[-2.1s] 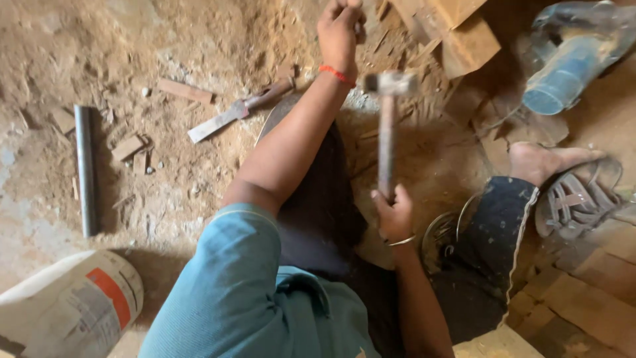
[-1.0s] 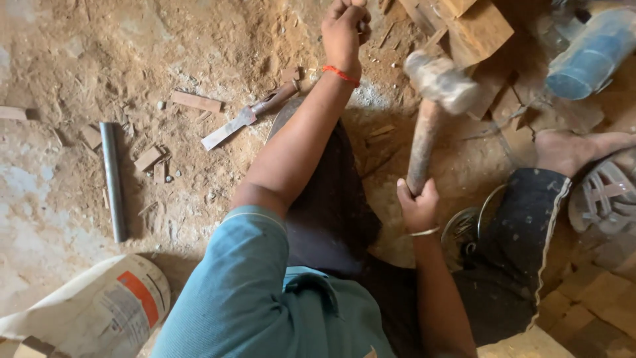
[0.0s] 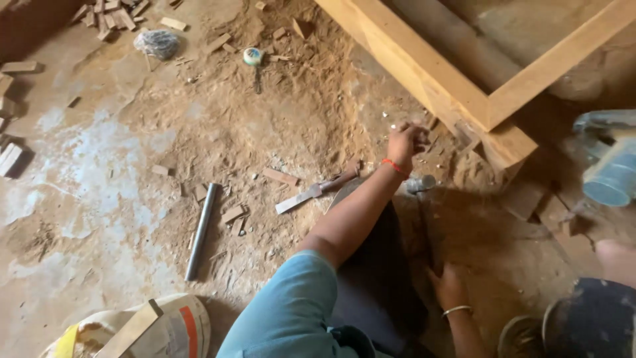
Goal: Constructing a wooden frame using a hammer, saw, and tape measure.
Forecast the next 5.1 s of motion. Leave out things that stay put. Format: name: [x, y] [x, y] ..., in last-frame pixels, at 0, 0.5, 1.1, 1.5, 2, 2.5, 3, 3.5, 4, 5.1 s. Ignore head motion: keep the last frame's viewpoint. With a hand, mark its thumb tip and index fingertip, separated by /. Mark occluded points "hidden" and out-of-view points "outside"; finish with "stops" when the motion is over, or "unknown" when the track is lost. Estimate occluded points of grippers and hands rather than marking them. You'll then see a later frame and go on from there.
left hand: [416, 126]/[417, 121] [419, 124]/[410, 96] [423, 131]/[400, 89] [436, 136]/[443, 124] [448, 154]/[455, 150] [446, 154]/[454, 147] [435, 142]/[442, 114] [431, 147]/[421, 98] [445, 163]/[457, 142] [444, 153]/[445, 159]
right hand: [425, 267]/[441, 265] [425, 263]/[441, 263] [425, 264]/[440, 266] [424, 266]/[439, 264] [425, 266]/[440, 259] [425, 265]/[438, 261] [424, 262]/[438, 256] [425, 264]/[437, 261] [424, 260]/[440, 250] [423, 260]/[435, 252]

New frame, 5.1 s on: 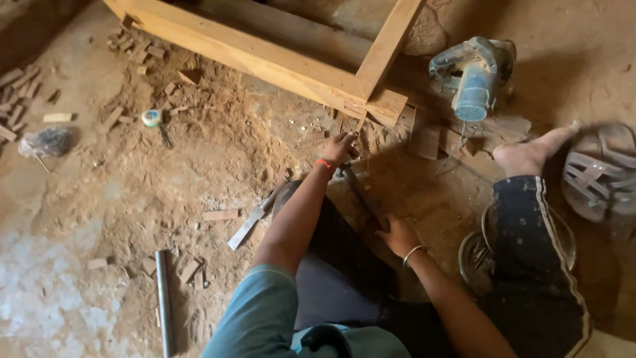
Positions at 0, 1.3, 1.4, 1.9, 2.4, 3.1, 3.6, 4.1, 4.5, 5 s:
hammer with wooden handle: [361, 194] [376, 185] [381, 179] [391, 200] [389, 197] [372, 188] [372, 188] [371, 193] stops
left hand: [354, 134]/[358, 139] [347, 126]/[354, 127] [343, 125]/[351, 128] [349, 135]/[354, 136] [361, 148]/[363, 145] [378, 172]/[377, 181] [375, 172]/[372, 179] [374, 178]/[371, 184] [372, 175]/[369, 180] [370, 174]/[369, 177]
right hand: [377, 232]/[384, 220] [391, 226]/[394, 224] [387, 224]/[389, 224] [393, 229]/[390, 230] [390, 221]/[393, 225] [370, 213]/[371, 212] [373, 219]/[372, 213] [370, 221]/[369, 214] stops

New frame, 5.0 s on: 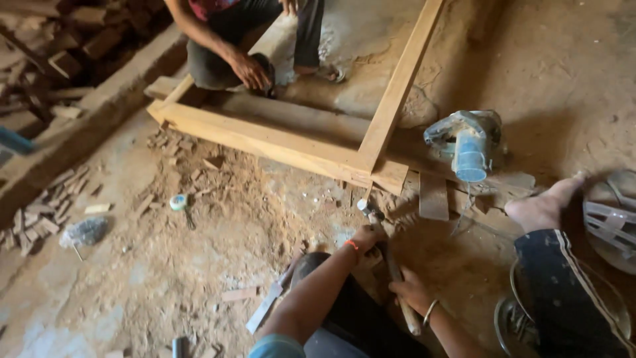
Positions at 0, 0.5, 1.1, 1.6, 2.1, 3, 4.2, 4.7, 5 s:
hammer with wooden handle: [387, 254] [382, 250] [384, 247] [382, 235] [391, 247] [345, 231] [372, 222] [375, 226] [378, 223]
left hand: [385, 233]/[384, 237] [381, 234]/[381, 240] [383, 229]/[382, 236] [382, 225]/[381, 220] [385, 229]/[387, 232] [331, 208]/[332, 210] [370, 209]/[367, 200] [372, 213]/[369, 215] [369, 211]/[370, 212]
right hand: [390, 284]/[386, 273] [386, 282]/[383, 273] [385, 276]/[385, 271] [392, 279]/[394, 272] [394, 282]/[394, 271] [390, 270]/[397, 256] [398, 293]/[404, 282] [397, 286]/[400, 275] [405, 283]/[409, 267]

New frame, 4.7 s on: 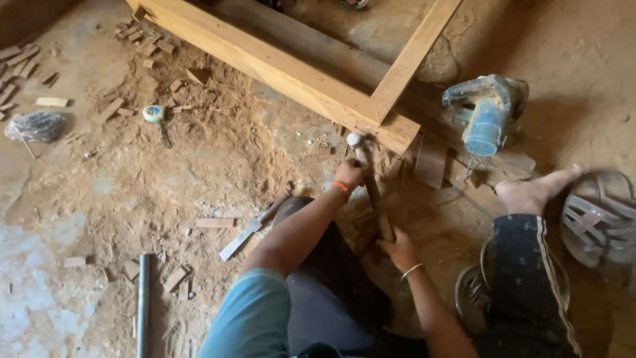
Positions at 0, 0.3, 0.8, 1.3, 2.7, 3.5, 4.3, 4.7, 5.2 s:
hammer with wooden handle: [370, 181] [375, 179] [377, 188] [373, 183] [368, 177] [427, 209] [448, 223] [436, 227] [431, 220]
left hand: [369, 168]/[366, 169] [369, 166]/[369, 166] [379, 174]/[379, 175] [373, 170]/[373, 167] [374, 162]/[377, 158] [406, 219]/[423, 203] [393, 178]/[399, 170] [379, 166]/[382, 153] [379, 172]/[385, 166]
right hand: [378, 242]/[383, 232] [388, 241]/[396, 226] [387, 246]/[398, 234] [382, 245]/[393, 232] [377, 239]/[384, 228] [399, 236]/[404, 235] [446, 215]/[441, 219] [428, 226]/[423, 229] [424, 214]/[421, 220]

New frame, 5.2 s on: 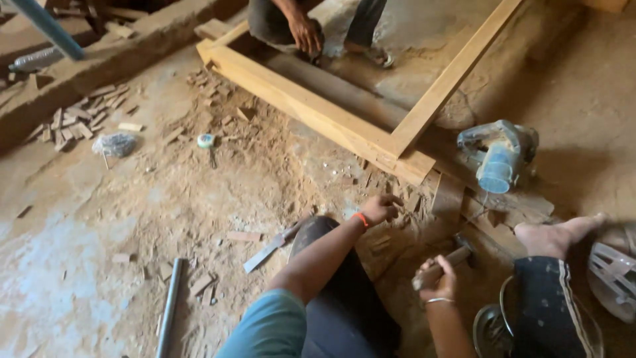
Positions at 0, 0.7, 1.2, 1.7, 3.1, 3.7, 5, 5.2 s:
hammer with wooden handle: [447, 262] [447, 255] [453, 252] [495, 239] [598, 267] [489, 249] [479, 245] [507, 239]
left hand: [395, 209]/[402, 204] [391, 217]/[397, 212] [391, 219]/[397, 214] [393, 223]/[399, 218] [394, 224]/[400, 219] [391, 226]/[398, 222] [387, 222]/[393, 217] [391, 227]/[397, 223]
right hand: [440, 255]/[437, 261] [441, 252]/[435, 256] [433, 258]/[431, 260] [436, 262]/[451, 257] [487, 273]/[519, 277] [455, 275]/[463, 275] [448, 265]/[452, 267] [456, 264]/[465, 266]

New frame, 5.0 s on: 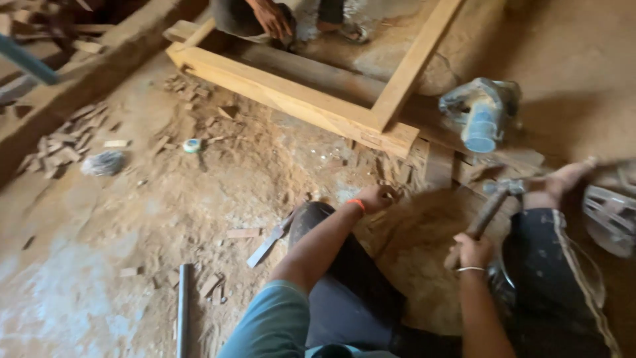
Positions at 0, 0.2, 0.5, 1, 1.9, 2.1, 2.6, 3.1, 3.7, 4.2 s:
hammer with wooden handle: [487, 213] [514, 203] [570, 227] [525, 272] [442, 230] [424, 211] [400, 207] [399, 194] [401, 187] [402, 179]
left hand: [391, 204]/[397, 198] [396, 208]/[401, 203] [398, 210]/[403, 204] [396, 210]/[402, 206] [402, 210]/[406, 205] [402, 212]/[409, 204] [396, 224]/[400, 222] [398, 211]/[401, 211] [399, 195]/[402, 195] [395, 178]/[395, 185]
right hand: [459, 237]/[463, 239] [466, 236]/[475, 236] [508, 236]/[530, 240] [543, 289]/[537, 277] [415, 238]/[423, 238] [407, 239]/[416, 247] [407, 245]/[411, 244] [405, 243]/[414, 237] [389, 246]/[394, 250] [396, 231]/[390, 224]

